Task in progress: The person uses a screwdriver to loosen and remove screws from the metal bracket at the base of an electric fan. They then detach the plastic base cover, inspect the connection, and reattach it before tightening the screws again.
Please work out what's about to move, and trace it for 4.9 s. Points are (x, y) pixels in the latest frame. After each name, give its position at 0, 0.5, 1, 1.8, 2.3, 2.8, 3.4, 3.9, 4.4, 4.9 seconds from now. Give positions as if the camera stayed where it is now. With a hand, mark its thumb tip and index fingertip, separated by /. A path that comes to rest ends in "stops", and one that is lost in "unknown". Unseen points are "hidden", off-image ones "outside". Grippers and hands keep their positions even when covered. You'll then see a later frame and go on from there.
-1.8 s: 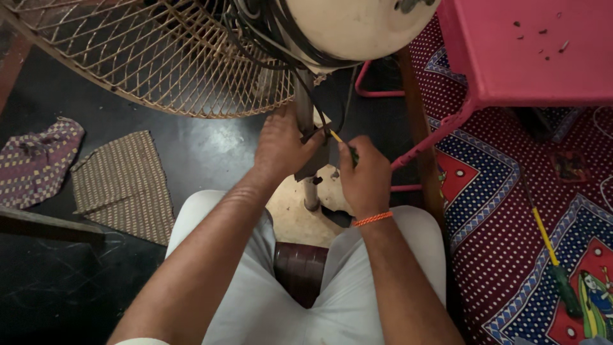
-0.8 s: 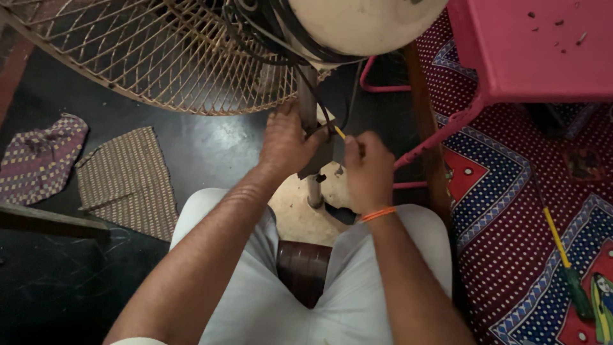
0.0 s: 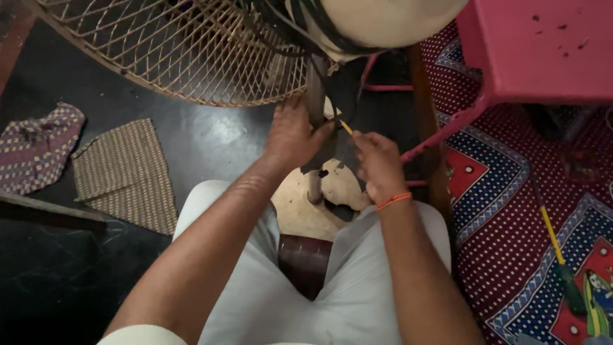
right hand: (354, 135)/(354, 145) (348, 140)/(355, 144) (344, 137)/(353, 141) (343, 137)/(353, 141) (342, 136)/(346, 131) (345, 138)/(351, 136) (348, 134)/(354, 129) (347, 132)/(354, 131) (349, 133)/(354, 134) (350, 135)/(350, 138)

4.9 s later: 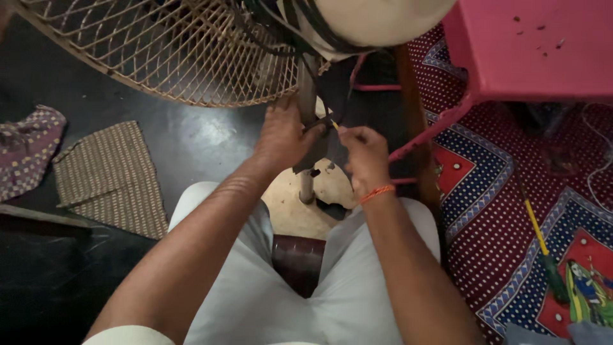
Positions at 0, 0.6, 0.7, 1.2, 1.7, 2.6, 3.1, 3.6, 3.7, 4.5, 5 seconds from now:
small yellow-shaft screwdriver with green handle: (343, 132) (340, 133) (342, 132) (342, 131) (348, 132) (345, 131) (352, 134) (332, 148) (331, 148) (334, 148) (329, 142)
cream pedestal fan with switch box: (307, 99) (308, 100) (309, 99) (310, 98) (312, 99) (316, 100) (311, 105) (309, 107) (314, 104) (324, 101) (324, 97)
left hand: (320, 129)/(295, 93) (320, 129)/(294, 93) (320, 131)/(300, 98) (318, 131)/(295, 94) (299, 158)/(270, 119) (300, 163)/(279, 126) (308, 154)/(279, 115) (308, 154)/(280, 123) (307, 154)/(278, 121) (312, 151)/(278, 113) (304, 165)/(280, 111)
right hand: (343, 134)/(343, 137) (335, 132)/(340, 134) (340, 132)/(341, 134) (339, 132)/(343, 135) (344, 134)/(346, 125) (344, 133)/(346, 130) (352, 141)/(352, 133) (304, 170)/(326, 132) (296, 174)/(321, 141) (302, 163)/(325, 134) (298, 163)/(322, 133)

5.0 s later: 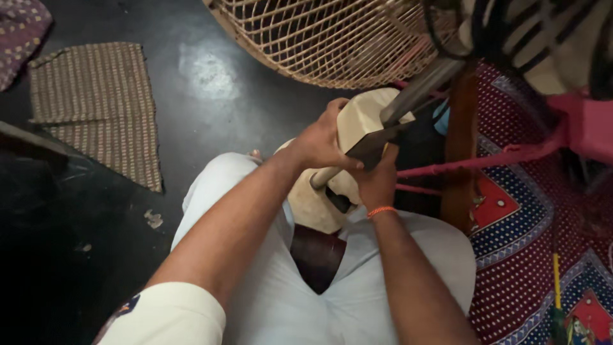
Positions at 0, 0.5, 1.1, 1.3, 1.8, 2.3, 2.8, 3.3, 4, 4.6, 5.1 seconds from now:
small yellow-shaft screwdriver with green handle: (385, 149) (384, 153) (398, 161) (397, 195) (352, 119) (351, 127) (344, 136) (350, 138) (391, 184) (379, 177) (406, 169)
cream pedestal fan with switch box: (401, 103) (398, 106) (400, 101) (399, 101) (411, 87) (421, 84) (415, 89) (423, 96) (427, 116) (439, 120) (389, 107)
left hand: (359, 167)/(348, 101) (361, 165)/(353, 114) (360, 160)/(344, 112) (360, 157)/(339, 111) (361, 155)/(341, 110) (371, 152)/(344, 99) (369, 150)/(345, 101) (366, 157)/(349, 109) (353, 169)/(361, 119) (354, 161)/(365, 112) (370, 151)/(342, 93)
right hand: (345, 160)/(379, 138) (348, 159)/(373, 143) (362, 166)/(391, 160) (374, 176)/(392, 181) (369, 127)/(357, 103) (372, 132)/(357, 105) (364, 144)/(350, 103) (366, 152)/(355, 101) (358, 189)/(389, 167) (349, 175)/(385, 158) (406, 173)/(406, 167)

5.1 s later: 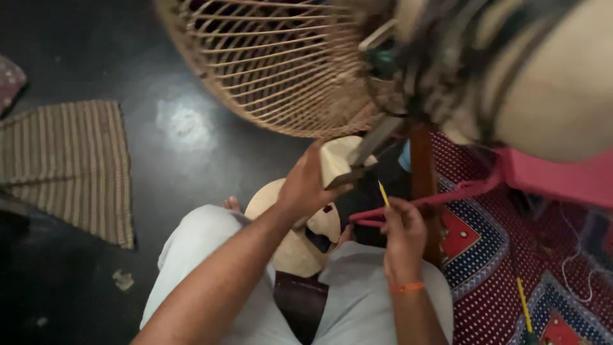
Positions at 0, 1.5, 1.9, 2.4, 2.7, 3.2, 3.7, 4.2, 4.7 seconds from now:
small yellow-shaft screwdriver with green handle: (388, 202) (415, 193) (413, 193) (409, 191) (407, 191) (407, 181) stops
left hand: (352, 186)/(324, 130) (366, 180)/(349, 133) (368, 179)/(344, 131) (366, 179)/(344, 132) (366, 180)/(344, 132) (366, 179)/(349, 133) (365, 177)/(342, 127) stops
right hand: (389, 206)/(388, 200) (411, 193)/(414, 191) (410, 192)/(412, 190) (407, 194)/(412, 190) (406, 191)/(405, 192) (403, 192)/(407, 193) (411, 180)/(407, 186) (405, 183)/(402, 190) (404, 189)/(410, 191)

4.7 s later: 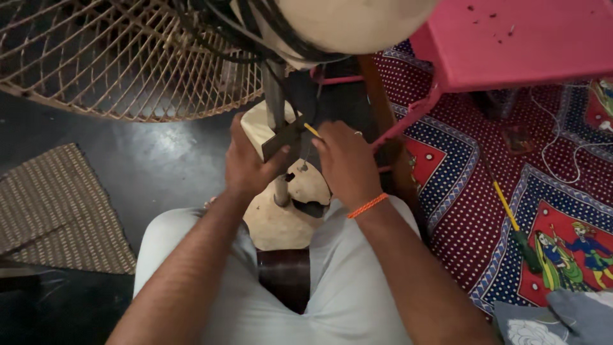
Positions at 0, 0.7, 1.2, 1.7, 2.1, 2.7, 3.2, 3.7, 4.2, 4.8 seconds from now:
small yellow-shaft screwdriver with green handle: (319, 136) (321, 137) (321, 137) (316, 134) (318, 134) (317, 136) (319, 137) (333, 141) (337, 133) (342, 131)
left hand: (285, 149)/(244, 112) (284, 147)/(240, 112) (284, 147)/(241, 111) (285, 148)/(242, 111) (284, 147)/(240, 112) (283, 148)/(240, 112) (284, 148)/(241, 112) (286, 161)/(246, 116) (293, 164)/(259, 122) (290, 169)/(277, 130)
right hand: (317, 142)/(324, 142) (319, 136)/(323, 142) (318, 136)/(321, 143) (316, 143)/(323, 141) (318, 133)/(322, 138) (316, 135)/(319, 138) (316, 139)/(322, 136) (321, 150)/(323, 147) (326, 143)/(324, 137) (341, 138)/(349, 130)

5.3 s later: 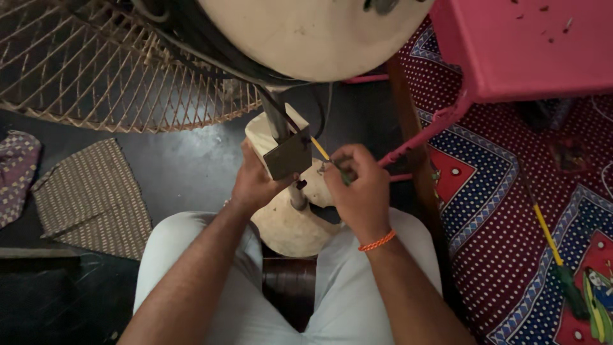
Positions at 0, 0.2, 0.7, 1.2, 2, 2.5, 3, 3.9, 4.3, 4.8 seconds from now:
left hand: (296, 177)/(269, 133) (296, 179)/(272, 137) (297, 181)/(284, 142) (295, 179)/(275, 137) (295, 180)/(268, 134) (295, 178)/(263, 133) (294, 179)/(267, 135) (293, 179)/(261, 134) (293, 178)/(256, 134) (293, 177)/(255, 136)
right hand: (328, 164)/(335, 158) (328, 165)/(334, 157) (326, 167)/(331, 158) (325, 170)/(329, 159) (326, 158)/(330, 153) (332, 151)/(330, 160) (327, 160)/(331, 155) (330, 152)/(331, 149) (330, 155)/(333, 144) (328, 156)/(332, 150)

